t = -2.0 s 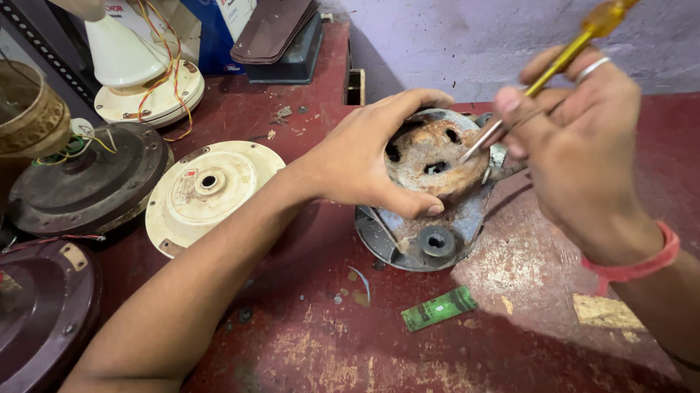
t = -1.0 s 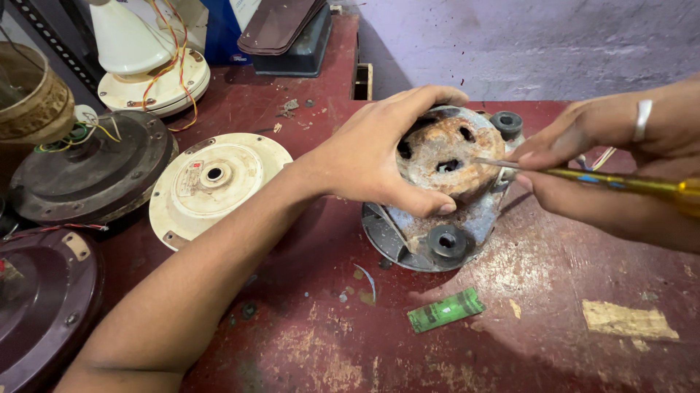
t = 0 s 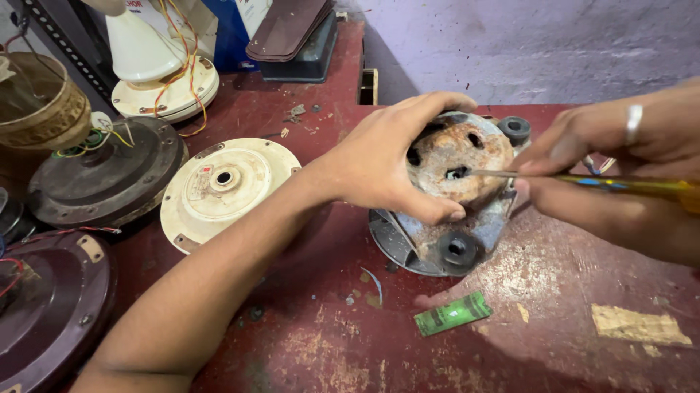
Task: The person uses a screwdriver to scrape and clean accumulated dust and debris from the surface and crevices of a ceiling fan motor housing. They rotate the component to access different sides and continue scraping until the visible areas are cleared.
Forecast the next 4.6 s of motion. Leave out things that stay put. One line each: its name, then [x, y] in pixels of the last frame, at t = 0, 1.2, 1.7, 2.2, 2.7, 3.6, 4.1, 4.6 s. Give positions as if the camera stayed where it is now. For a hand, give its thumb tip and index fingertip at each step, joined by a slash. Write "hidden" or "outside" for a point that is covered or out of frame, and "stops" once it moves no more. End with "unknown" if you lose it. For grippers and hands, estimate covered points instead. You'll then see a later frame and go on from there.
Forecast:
yellow-handled screwdriver: [607, 182] [609, 174] [616, 166] [591, 165] [603, 115] [618, 162] [614, 165] [618, 141]
left hand: [448, 213]/[467, 104] [447, 213]/[469, 104] [447, 213]/[468, 105] [448, 212]/[466, 102] [439, 240]/[458, 100] [444, 227]/[468, 109] [447, 223]/[469, 110] [442, 219]/[464, 110]
right hand: [527, 177]/[546, 188] [522, 162]/[534, 173] [531, 167]/[553, 182] [515, 166]/[520, 163] [552, 130]/[541, 125] [536, 161]/[564, 172] [522, 146]/[548, 164] [556, 139]/[578, 161]

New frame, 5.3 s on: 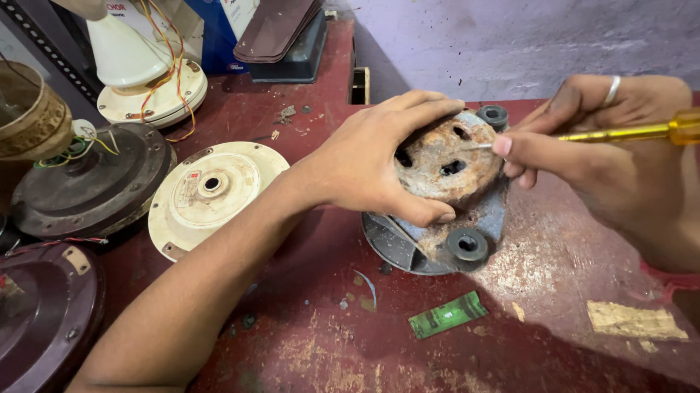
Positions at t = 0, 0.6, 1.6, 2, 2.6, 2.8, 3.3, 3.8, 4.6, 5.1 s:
yellow-handled screwdriver: [596, 136] [598, 129] [610, 145] [630, 116] [601, 68] [592, 51] [574, 55] [568, 61] [576, 66] [576, 72]
left hand: [437, 218]/[455, 104] [431, 224]/[461, 106] [429, 243]/[432, 91] [428, 230]/[455, 106] [455, 216]/[454, 102] [455, 221]/[462, 107] [456, 224]/[467, 112] [455, 222]/[469, 107] [451, 212]/[460, 103] [449, 212]/[459, 105]
right hand: [517, 128]/[534, 141] [529, 127]/[539, 139] [520, 149]/[537, 155] [551, 118]/[572, 109] [558, 109]/[536, 138] [535, 89]/[517, 112] [518, 103]/[516, 125] [517, 108]/[520, 144] [525, 101]/[521, 135] [519, 103]/[517, 132]

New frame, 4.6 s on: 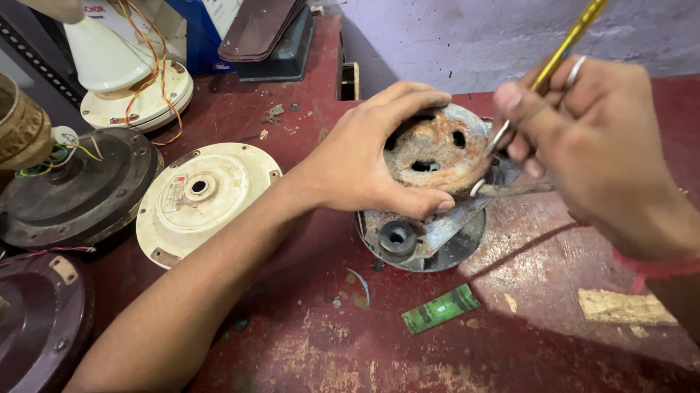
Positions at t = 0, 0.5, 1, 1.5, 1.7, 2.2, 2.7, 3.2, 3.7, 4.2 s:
yellow-handled screwdriver: [558, 57] [558, 63] [571, 57] [585, 48] [581, 49] [579, 51] [566, 58] [598, 64] [591, 62] [580, 141]
right hand: [508, 94]/[506, 129] [503, 96]/[502, 126] [511, 90]/[507, 124] [525, 88]/[512, 118] [521, 93]/[510, 124] [517, 87]/[508, 119] [494, 100]/[496, 128] [498, 96]/[497, 114] [502, 114]/[504, 127] [489, 155]/[490, 149]

